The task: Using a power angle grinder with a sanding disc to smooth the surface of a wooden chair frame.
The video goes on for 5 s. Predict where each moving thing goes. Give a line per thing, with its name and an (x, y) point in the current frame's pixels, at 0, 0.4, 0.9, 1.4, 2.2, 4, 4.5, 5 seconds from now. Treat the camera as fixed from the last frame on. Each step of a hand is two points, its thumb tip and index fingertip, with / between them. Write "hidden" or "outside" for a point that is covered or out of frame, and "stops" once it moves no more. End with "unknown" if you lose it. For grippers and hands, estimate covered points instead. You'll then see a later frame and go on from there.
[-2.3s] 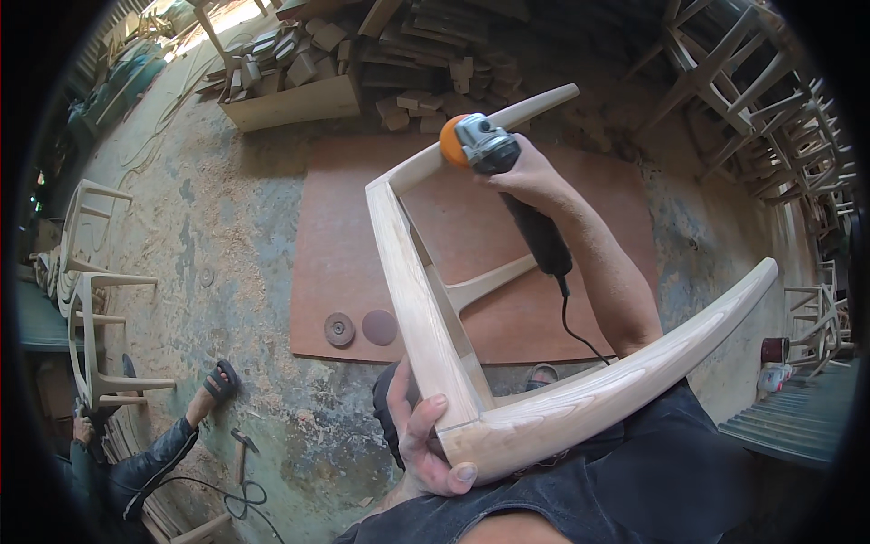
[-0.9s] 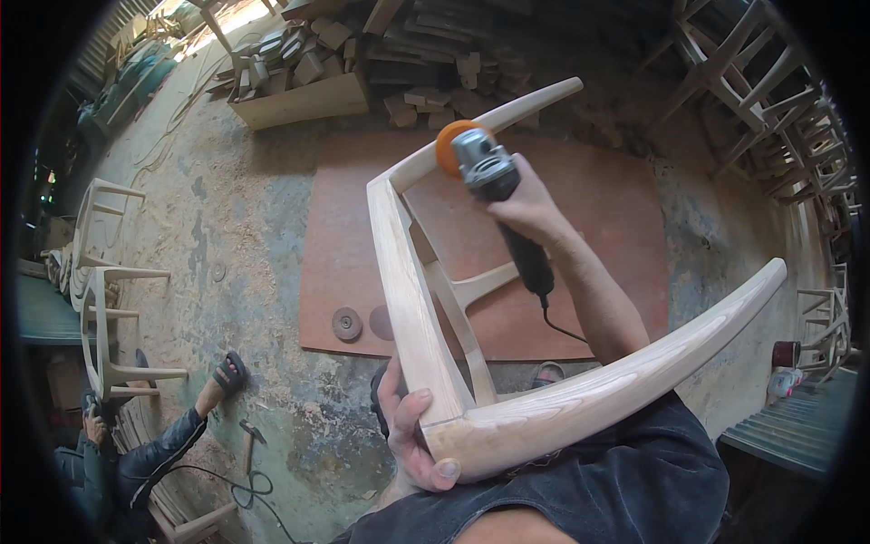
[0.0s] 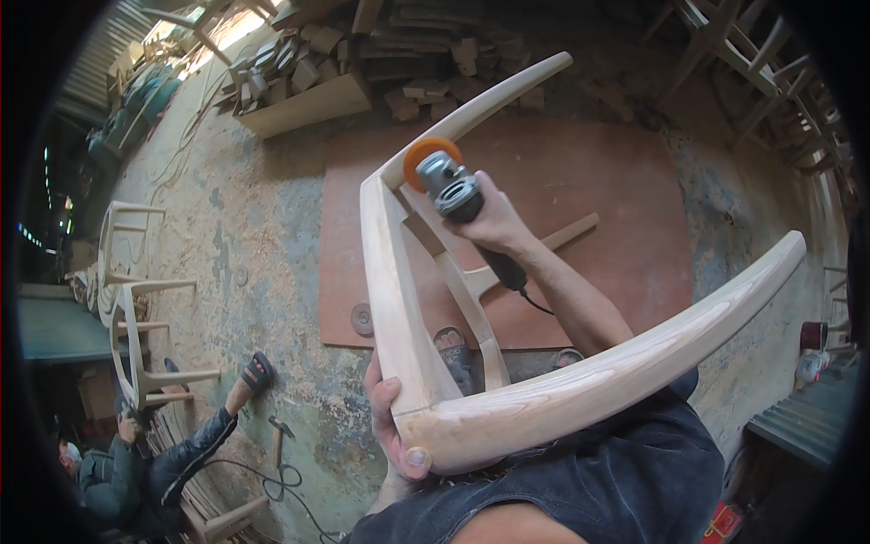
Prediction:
angle grinder with orange sanding disc: (462, 207) (558, 148) (493, 165) (523, 136) (716, 250) (699, 263) (585, 247) (505, 280)
light wooden chair frame: (402, 326) (403, 310) (401, 315) (402, 316) (415, 343) (435, 324) (453, 370) (452, 339)
left hand: (426, 464)/(388, 385) (416, 466)/(376, 380) (440, 468)/(404, 393) (436, 461)/(398, 389) (331, 329)/(331, 271) (385, 246)/(356, 204) (456, 273)/(413, 211) (458, 279)/(408, 221)
right hand: (447, 223)/(464, 190) (535, 157)/(552, 133) (470, 191)/(490, 151) (487, 137)/(495, 107) (738, 229)/(734, 224) (679, 268)/(704, 253) (572, 259)/(584, 232) (489, 289)/(503, 269)

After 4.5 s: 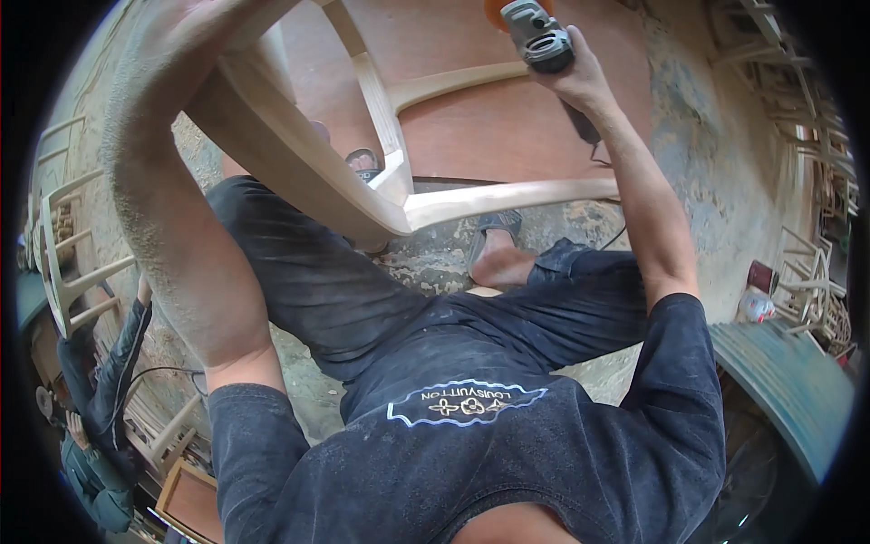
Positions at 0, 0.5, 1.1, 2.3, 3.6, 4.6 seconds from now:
angle grinder with orange sanding disc: (549, 57) (437, 94) (457, 158) (485, 133) (612, 77) (477, 123)
light wooden chair frame: (326, 150) (305, 61) (291, 86) outside (350, 13) hidden
right hand: (530, 68)/(549, 41) (415, 103)/(436, 84) (407, 115)/(429, 94) (456, 109)/(481, 94) (590, 74)/(600, 68) (463, 138)/(482, 116)

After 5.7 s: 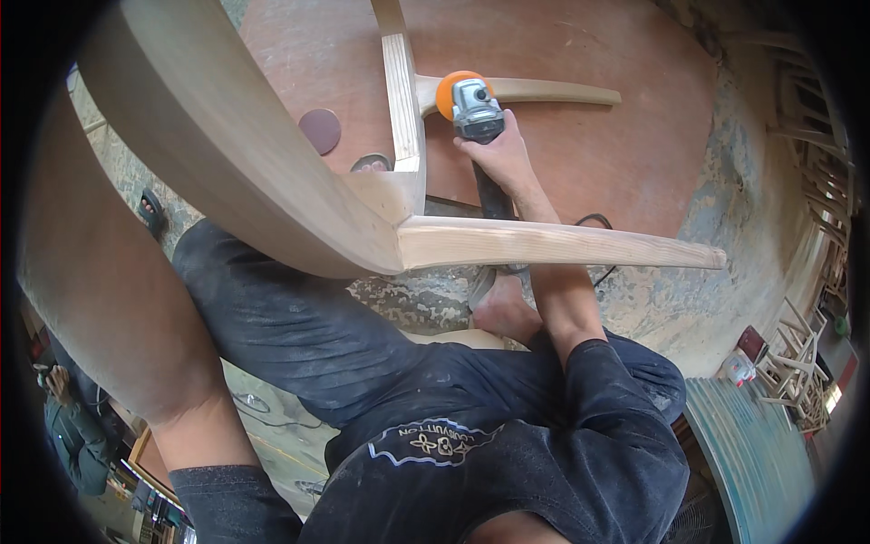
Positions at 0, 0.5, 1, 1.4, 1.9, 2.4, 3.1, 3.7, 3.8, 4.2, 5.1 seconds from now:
angle grinder with orange sanding disc: (480, 128) (484, 127) (483, 120) (540, 115) (498, 120) (684, 225) (820, 321) (716, 139) (667, 92) (512, 15) (455, 32)
light wooden chair frame: hidden hidden (358, 122) (343, 100) (351, 91) (304, 112) (324, 79) (284, 220) (279, 194) (321, 31) outside
right hand: (457, 141)/(488, 123) (464, 144)/(494, 123) (465, 130)/(494, 110) (516, 122)/(541, 113) (479, 133)/(509, 114) (682, 208)/(686, 208) (809, 301)/(824, 319) (697, 152)/(735, 128) (646, 104)/(679, 72) (485, 22)/(517, 6) (428, 39)/(461, 23)

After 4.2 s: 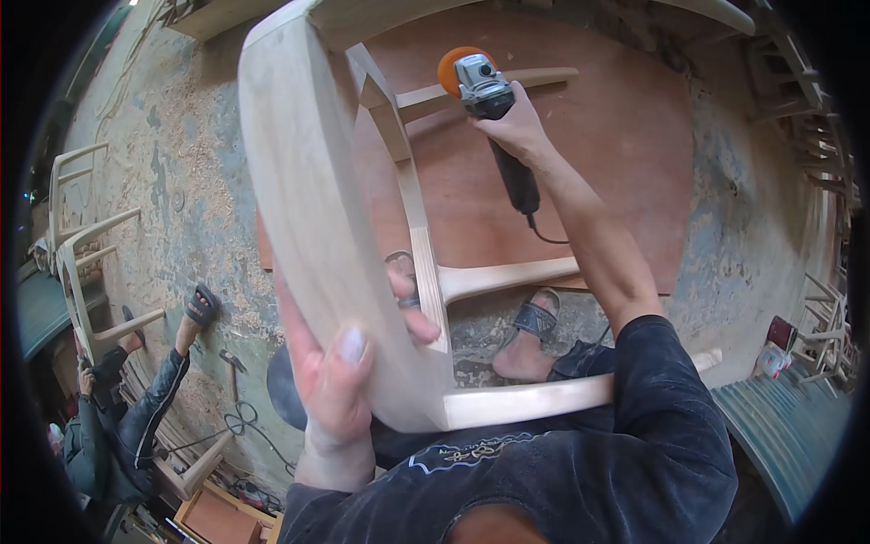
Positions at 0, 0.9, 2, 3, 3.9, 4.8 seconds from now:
angle grinder with orange sanding disc: (492, 109) (449, 132) (451, 119) (499, 114) (775, 210) (709, 198)
light wooden chair frame: (367, 224) (347, 173) (347, 171) (359, 173) (391, 253) (342, 274)
left hand: (358, 329)/(311, 231) (352, 329)/(371, 284) (334, 341)/(356, 284) (309, 337)/(333, 275) (454, 380)/(372, 296) (137, 83)/(196, 49)
right hand: (471, 123)/(494, 97) (428, 144)/(452, 121) (433, 134)/(455, 113) (482, 124)/(496, 106) (763, 213)/(775, 197) (689, 206)/(709, 183)

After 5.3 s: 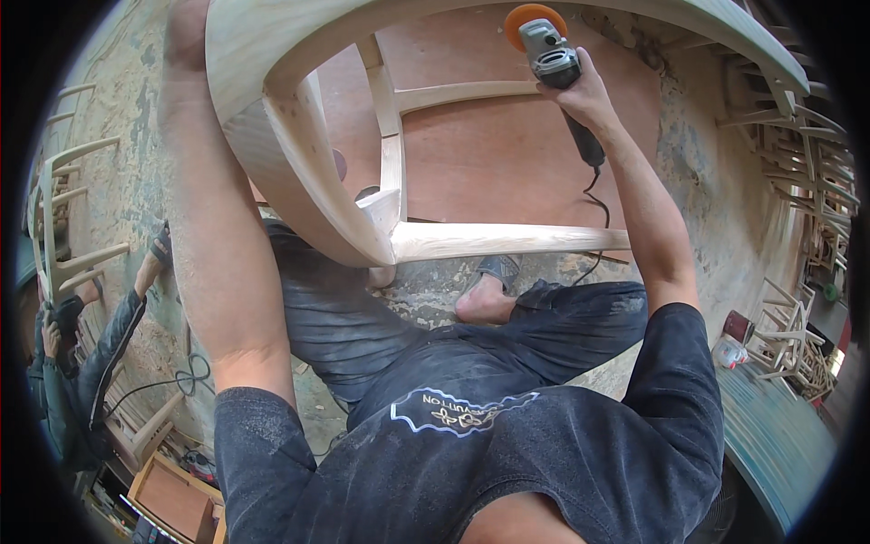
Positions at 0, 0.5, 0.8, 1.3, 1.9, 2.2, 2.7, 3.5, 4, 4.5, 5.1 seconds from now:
angle grinder with orange sanding disc: (560, 73) (527, 71) (459, 86) (433, 110) (484, 106) (583, 134) (746, 188) (734, 258) (731, 251) (728, 260) (733, 281)
light wooden chair frame: (340, 136) (333, 129) (325, 123) (319, 115) (332, 104) (346, 49) (316, 57) (356, 45) (487, 104) (351, 146) (375, 83)
left hand: outside outside outside outside outside outside outside outside (456, 146)/(478, 51) (280, 49)/(297, 47) (338, 5)/outside
right hand: (540, 86)/(561, 63) (501, 76)/(531, 60) (432, 97)/(456, 74) (410, 118)/(431, 97) (460, 103)/(471, 95) (571, 100)/(579, 99) (762, 173)/(771, 189) (733, 234)/(744, 263) (734, 228)/(745, 257) (742, 241)/(747, 265) (747, 264)/(747, 292)

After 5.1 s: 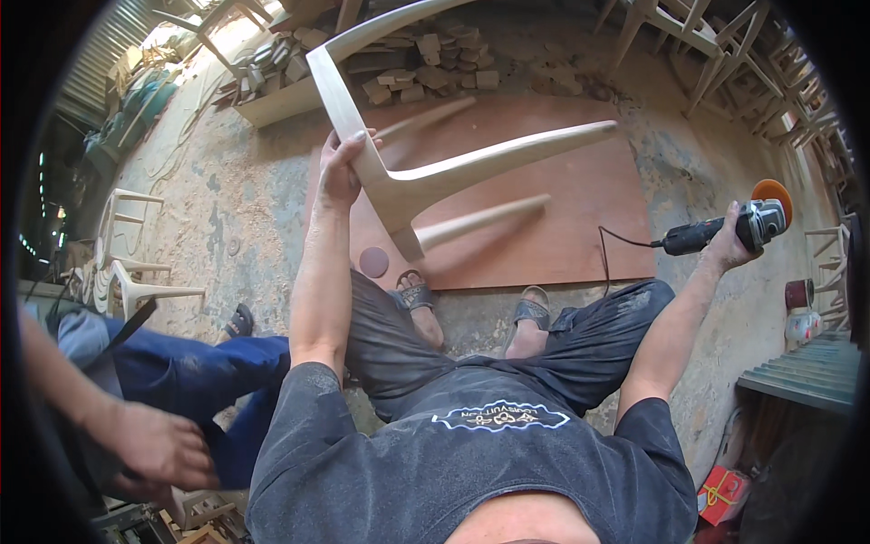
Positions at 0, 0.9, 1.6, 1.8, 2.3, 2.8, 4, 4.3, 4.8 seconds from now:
angle grinder with orange sanding disc: (734, 228) (508, 286) (477, 290) (478, 287) (476, 285) (483, 285) (475, 296) (475, 295) (518, 287)
light wooden chair frame: (394, 184) (390, 221) (390, 233) (389, 233) (390, 233) (389, 232) (387, 241) stops
left hand: (358, 138)/(365, 130) (363, 155)/(359, 162) (373, 172)/(360, 170) (374, 173)/(361, 172) (375, 174)/(363, 170) (374, 174)/(360, 171) (376, 196)/(369, 192) stops
right hand: (734, 203)/(754, 231) (488, 325)/(520, 273) (462, 330)/(485, 285) (462, 328)/(485, 282) (460, 320)/(486, 282) (468, 319)/(497, 283) (460, 331)/(487, 293) (463, 331)/(486, 288) (498, 320)/(526, 284)

